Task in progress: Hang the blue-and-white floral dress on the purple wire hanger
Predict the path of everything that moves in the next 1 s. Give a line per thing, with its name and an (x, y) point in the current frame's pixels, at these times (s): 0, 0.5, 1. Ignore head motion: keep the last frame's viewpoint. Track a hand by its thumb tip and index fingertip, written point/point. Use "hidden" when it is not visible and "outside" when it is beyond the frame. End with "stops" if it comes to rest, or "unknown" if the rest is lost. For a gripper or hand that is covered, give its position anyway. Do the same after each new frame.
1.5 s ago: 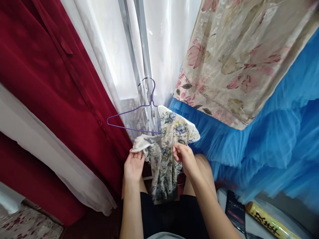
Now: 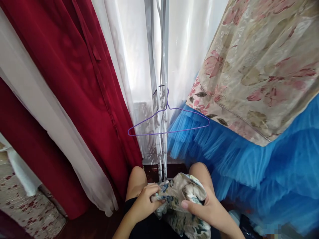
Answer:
blue-and-white floral dress: (182, 204) (191, 212) (162, 166)
left hand: (167, 201)/(161, 201) (158, 207)/(155, 199) (126, 141)/(122, 138)
right hand: (181, 205)/(185, 202) (212, 184)/(211, 174) (189, 145)/(178, 132)

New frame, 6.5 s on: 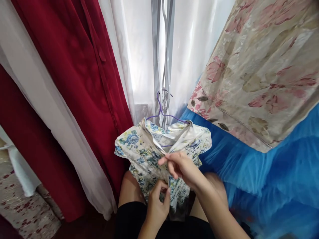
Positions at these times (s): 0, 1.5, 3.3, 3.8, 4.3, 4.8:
blue-and-white floral dress: (157, 159) (152, 160) (182, 188) (188, 206) (194, 209) (184, 168)
left hand: (169, 188)/(169, 189) (110, 122)/(113, 123) (160, 176)/(161, 184) (182, 185)/(188, 196) (183, 217)/(174, 224) (158, 178)/(159, 170)
right hand: (164, 153)/(159, 164) (163, 167)/(169, 183) (207, 195)/(212, 217) (197, 201)/(178, 200) (218, 206)/(224, 207) (190, 119)/(193, 124)

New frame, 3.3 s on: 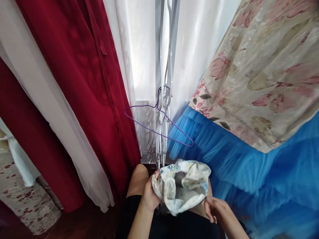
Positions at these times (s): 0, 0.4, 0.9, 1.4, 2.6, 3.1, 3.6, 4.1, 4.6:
blue-and-white floral dress: (180, 186) (186, 204) (191, 207) (183, 166) (164, 160) (170, 155) (105, 195) (165, 166) (171, 168)
purple wire hanger: (159, 116) (159, 116) (159, 116) (159, 116) (159, 116) (156, 102) (103, 141) (178, 116) (167, 118)
left hand: (159, 174)/(159, 181) (180, 183)/(186, 194) (180, 215)/(170, 221) (156, 175)/(157, 167) (129, 115)/(130, 121) (142, 111)/(137, 118) (126, 112)/(130, 130) unknown
right hand: (205, 194)/(209, 216) (195, 199)/(176, 198) (216, 205)/(222, 207) (191, 117)/(194, 122) (197, 140)/(187, 138) (214, 122)/(207, 123) (171, 168)/(164, 145) (222, 140)/(217, 139) (216, 138)/(210, 135)

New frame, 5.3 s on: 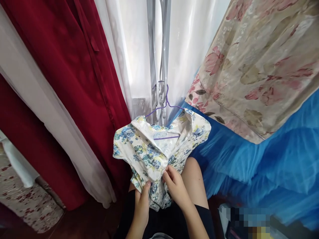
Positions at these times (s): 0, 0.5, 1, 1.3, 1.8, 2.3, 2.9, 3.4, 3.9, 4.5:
blue-and-white floral dress: (157, 159) (157, 161) (165, 156) (168, 150) (160, 147) (166, 153) (171, 151) (185, 161) (179, 201) (161, 159)
left hand: (148, 180)/(144, 174) (135, 177)/(134, 169) (148, 177)/(144, 174) (170, 177)/(170, 180) (169, 187)/(174, 190) (170, 119)/(173, 120) (128, 133)/(128, 134) (169, 153)/(171, 156) (174, 179)/(184, 179) (130, 137)/(130, 136)
right hand: (163, 170)/(164, 176) (173, 173)/(177, 183) (172, 177)/(173, 183) (170, 177)/(173, 186) (175, 113)/(172, 116) (172, 123)/(175, 127) (173, 146)/(173, 150) (202, 161)/(197, 161) unknown

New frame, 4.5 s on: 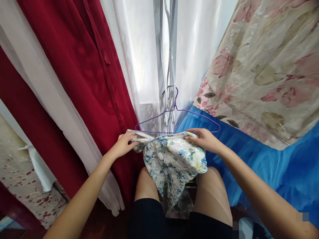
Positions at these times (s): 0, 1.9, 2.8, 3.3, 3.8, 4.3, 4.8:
blue-and-white floral dress: (172, 166) (178, 164) hidden hidden (158, 164) (162, 165) (169, 161)
purple wire hanger: (176, 116) (176, 116) hidden hidden (168, 118) stops
left hand: (140, 143)/(140, 142) (137, 123)/(136, 130) unknown
right hand: (187, 138)/(184, 135) (222, 128)/(212, 132) unknown

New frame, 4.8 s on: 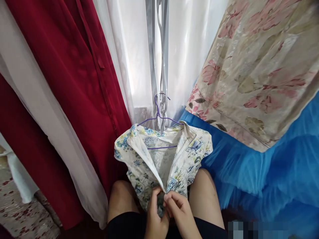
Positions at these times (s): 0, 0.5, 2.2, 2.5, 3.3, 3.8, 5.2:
blue-and-white floral dress: (162, 165) (162, 162) (158, 155) (174, 176) (198, 219) (179, 172) (161, 168)
left hand: (165, 200)/(160, 189) (169, 197)/(170, 201) (108, 136)/(109, 144) (145, 164)/(147, 164) outside/(171, 232) (162, 182)/(154, 189) (134, 125)/(131, 128)
right hand: (165, 194)/(167, 208) (165, 149)/(168, 161) (160, 161)/(162, 171) (190, 174)/(189, 187) (203, 203)/(217, 206) (186, 124)/(187, 126) (187, 132)/(185, 139)

